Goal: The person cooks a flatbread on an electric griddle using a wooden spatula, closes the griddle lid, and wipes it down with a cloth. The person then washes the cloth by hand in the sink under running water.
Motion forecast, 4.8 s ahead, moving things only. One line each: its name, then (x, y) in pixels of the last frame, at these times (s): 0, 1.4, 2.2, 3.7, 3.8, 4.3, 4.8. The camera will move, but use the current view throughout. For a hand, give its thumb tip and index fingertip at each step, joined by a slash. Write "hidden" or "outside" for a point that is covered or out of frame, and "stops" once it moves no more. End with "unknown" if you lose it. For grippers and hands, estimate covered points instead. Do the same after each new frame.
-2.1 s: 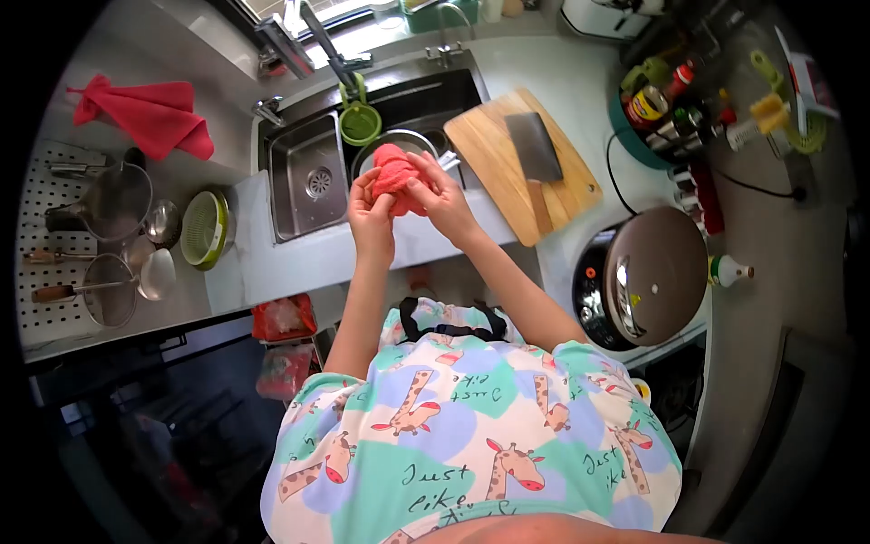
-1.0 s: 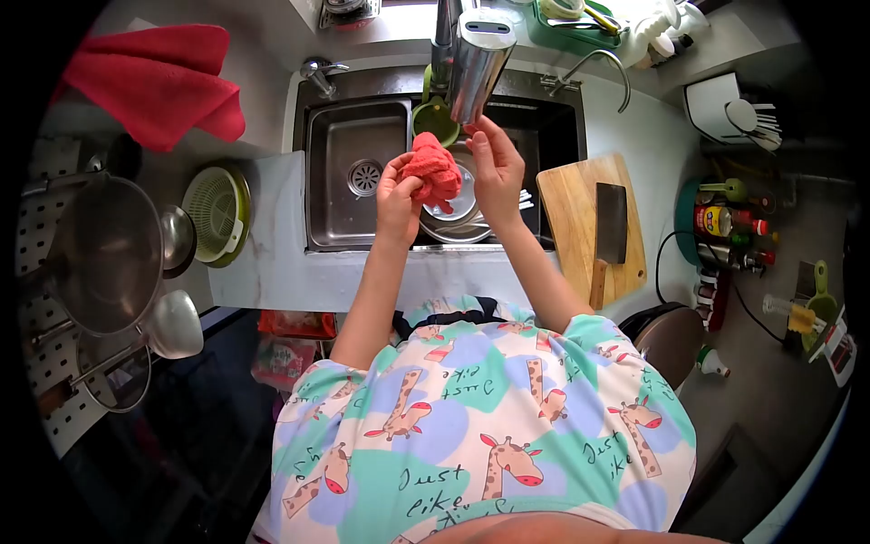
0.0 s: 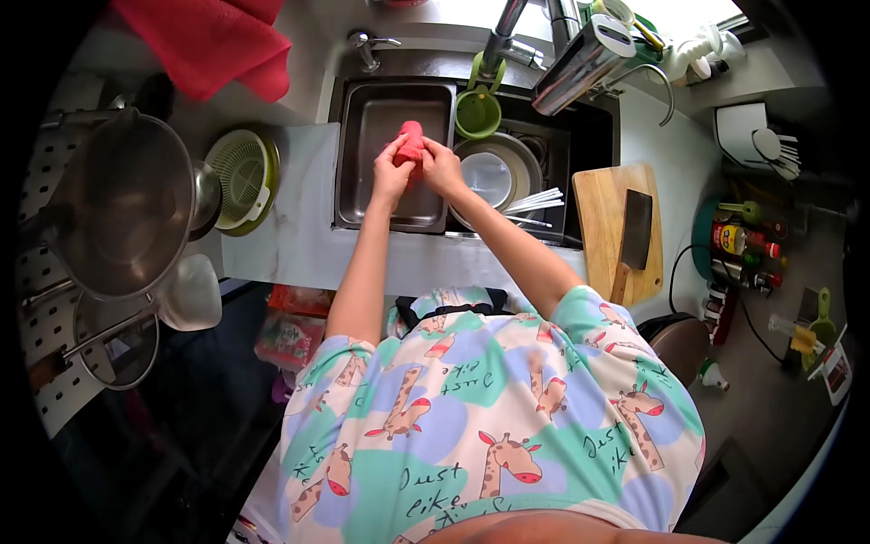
small red cleaning cloth: (409, 146) (420, 149) (406, 139) (403, 115) (398, 119) (402, 119) (407, 142)
left hand: (412, 160)/(408, 134) (527, 70)/(530, 63) (417, 157)/(416, 144) (385, 115)/(382, 113) (394, 117)/(400, 112) (405, 113)/(397, 112) (406, 123)/(405, 121)
right hand: (422, 148)/(421, 138) (540, 69)/(538, 57) (425, 152)/(424, 149) (418, 107)/(403, 102) (416, 109)/(399, 106) (411, 113)/(401, 117) (414, 122)/(412, 117)

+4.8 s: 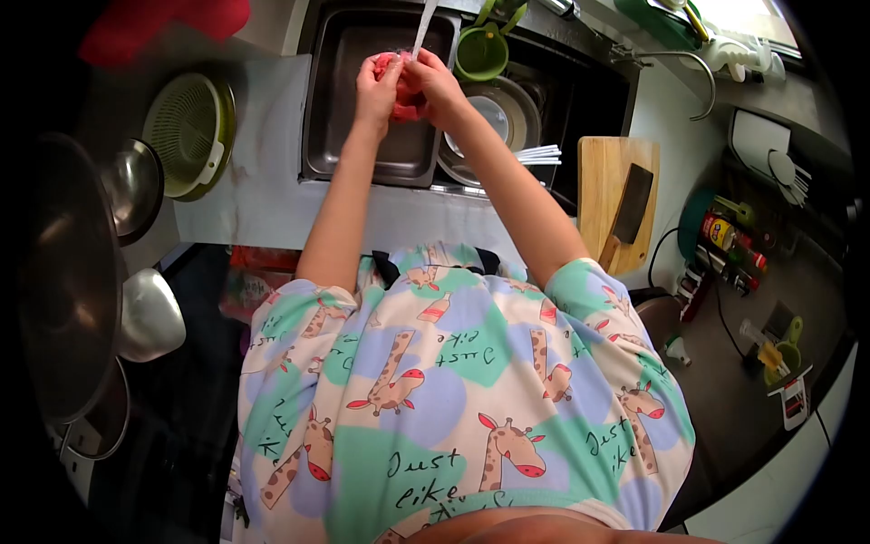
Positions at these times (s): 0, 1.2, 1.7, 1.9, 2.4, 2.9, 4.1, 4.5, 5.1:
small red cleaning cloth: (401, 86) (390, 207) (518, 219) (529, 224) (432, 217) (310, 193) (405, 67) (398, 73) (398, 73)
left hand: (399, 60)/(396, 56) (392, 250)/(395, 232) (505, 249)/(518, 239) (514, 259)/(517, 252) (407, 258)/(397, 250) (283, 221)/(271, 215) (400, 75)/(398, 59) (387, 49)/(409, 47) (373, 46)/(405, 35)
right hand: (409, 60)/(405, 52) (423, 237)/(412, 236) (532, 238)/(521, 236) (541, 255)/(528, 251) (431, 259)/(419, 253) (302, 224)/(292, 220) (437, 74)/(432, 68) (450, 49)/(424, 44) (444, 40)/(421, 31)

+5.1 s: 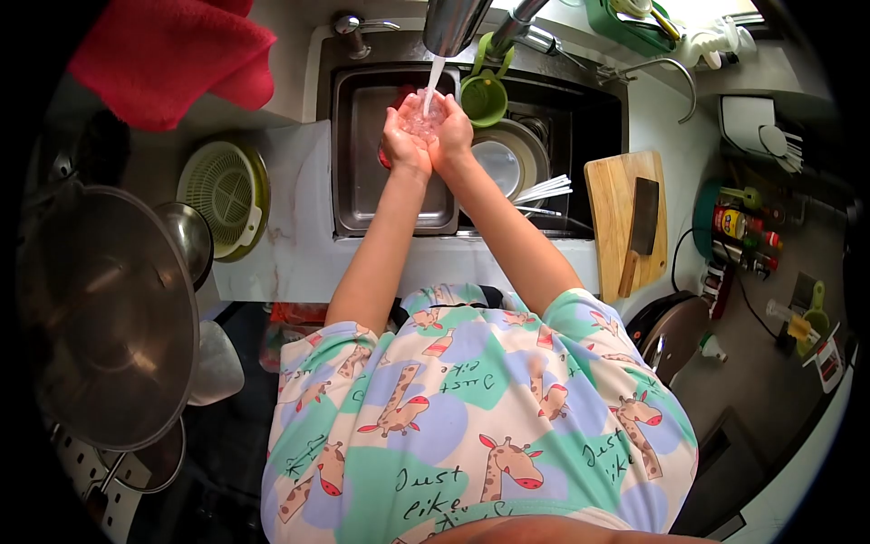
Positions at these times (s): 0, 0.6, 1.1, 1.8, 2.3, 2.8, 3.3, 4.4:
small red cleaning cloth: (394, 136) (394, 136) (394, 136) (394, 136) (409, 125) (410, 130) (385, 102) (385, 102)
left hand: (386, 108)/(412, 94) (461, 79)/(489, 77) (561, 59)/(572, 57) (389, 57)/(402, 48) (367, 31)/(365, 26) (398, 134)/(393, 119) (346, 64)/(347, 44) (330, 49)/(347, 17)
right hand: (448, 94)/(426, 90) (504, 79)/(500, 73) (596, 76)/(583, 60) (462, 56)/(432, 52) (413, 89)/(406, 86) (410, 112)/(402, 103) (400, 48)/(383, 33) (356, 30)/(349, 26)

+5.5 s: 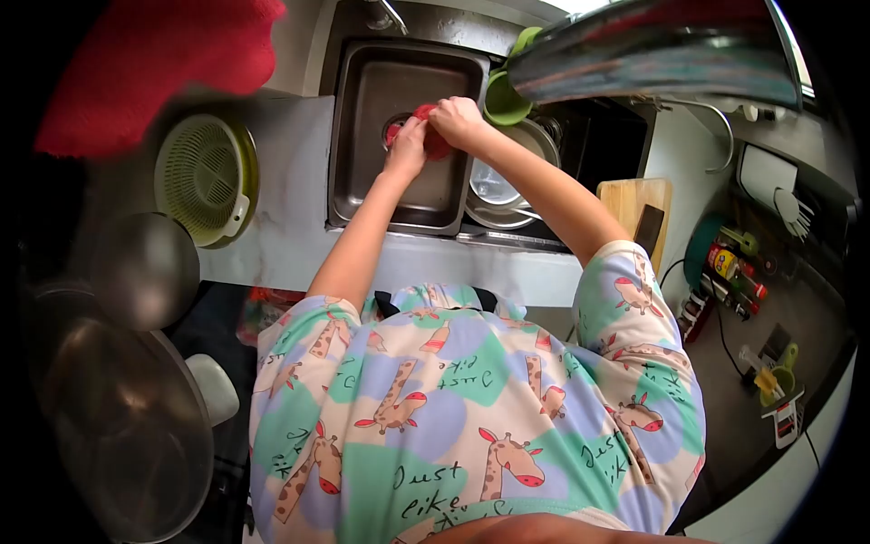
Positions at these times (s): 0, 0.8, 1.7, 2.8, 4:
small red cleaning cloth: (428, 132) (413, 186) (401, 187) (417, 180) (448, 211)
left hand: (422, 139)/(434, 120) (388, 188)/(385, 169) (394, 201)/(398, 181) (413, 132)/(406, 141) (416, 156)/(412, 155)
right hand: (436, 123)/(440, 123) (430, 181)/(422, 176) (419, 200)/(418, 192) (413, 137)/(394, 150) (451, 145)/(424, 159)

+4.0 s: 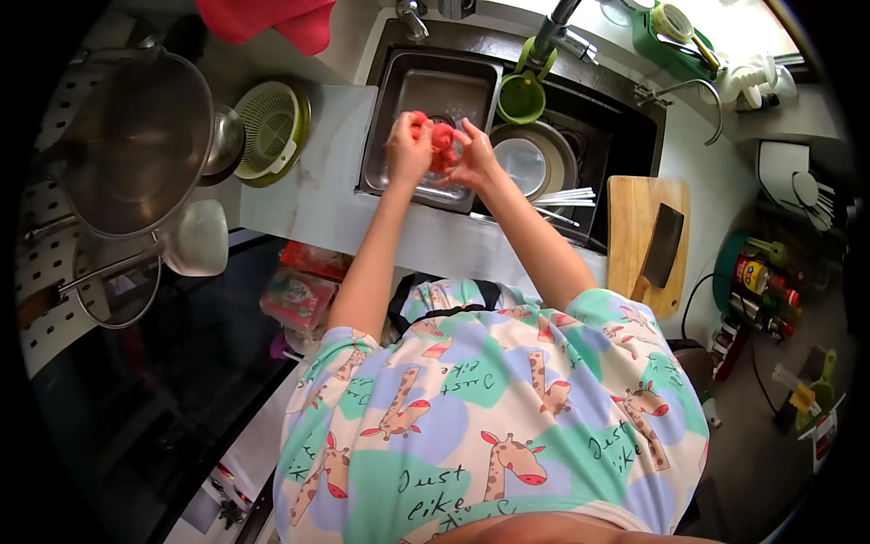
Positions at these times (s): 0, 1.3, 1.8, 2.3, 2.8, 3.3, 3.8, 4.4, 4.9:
small red cleaning cloth: (436, 143) (402, 134) (418, 74) (375, 52) (375, 52) (375, 52) (424, 63) (368, 59) (351, 106)
left hand: (428, 122)/(426, 123) (434, 107)/(428, 118) (418, 89)/(417, 82) (412, 9)/outside (414, 8)/(414, 1) (441, 61)/(425, 60) (433, 102)/(435, 84) (446, 84)/(437, 72) (457, 119)/(438, 95)
right hand: (461, 122)/(438, 132) (441, 112)/(431, 120) (477, 77)/(474, 75) (443, 30)/(426, 35) (447, 35)/(432, 37) (464, 54)/(418, 61) (487, 90)/(462, 98) (460, 77)/(438, 77) (459, 97)/(439, 94)

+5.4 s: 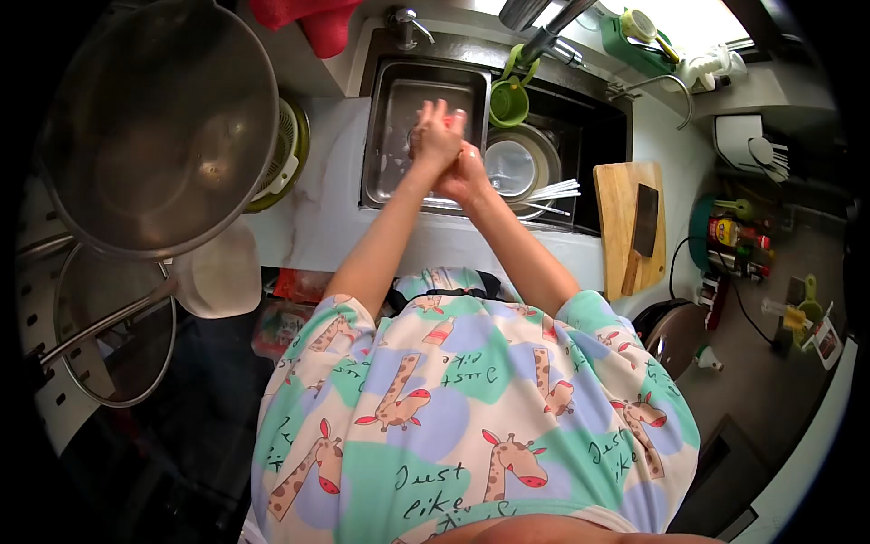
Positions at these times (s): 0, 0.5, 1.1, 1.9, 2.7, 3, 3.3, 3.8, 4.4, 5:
small red cleaning cloth: (450, 133) (452, 166) (463, 140) (465, 129) (481, 156) (517, 220) (544, 266) (553, 339) (510, 278) (490, 185)
left hand: (457, 113)/(438, 102) (443, 143)/(414, 130) (415, 164)/(384, 155) (428, 128)/(431, 118) (410, 125)/(420, 127) (454, 147)/(447, 126) (438, 120)/(441, 122) (446, 149)/(442, 146) (400, 126)/(418, 128) (467, 146)/(455, 138)
right hand: (455, 123)/(432, 117) (454, 139)/(444, 139) (463, 136)/(451, 134) (468, 134)/(455, 134) (483, 120)/(484, 124) (457, 121)/(461, 125) (467, 129)/(464, 129) (476, 119)/(464, 115) (512, 85)/(499, 96) (457, 124)/(430, 122)

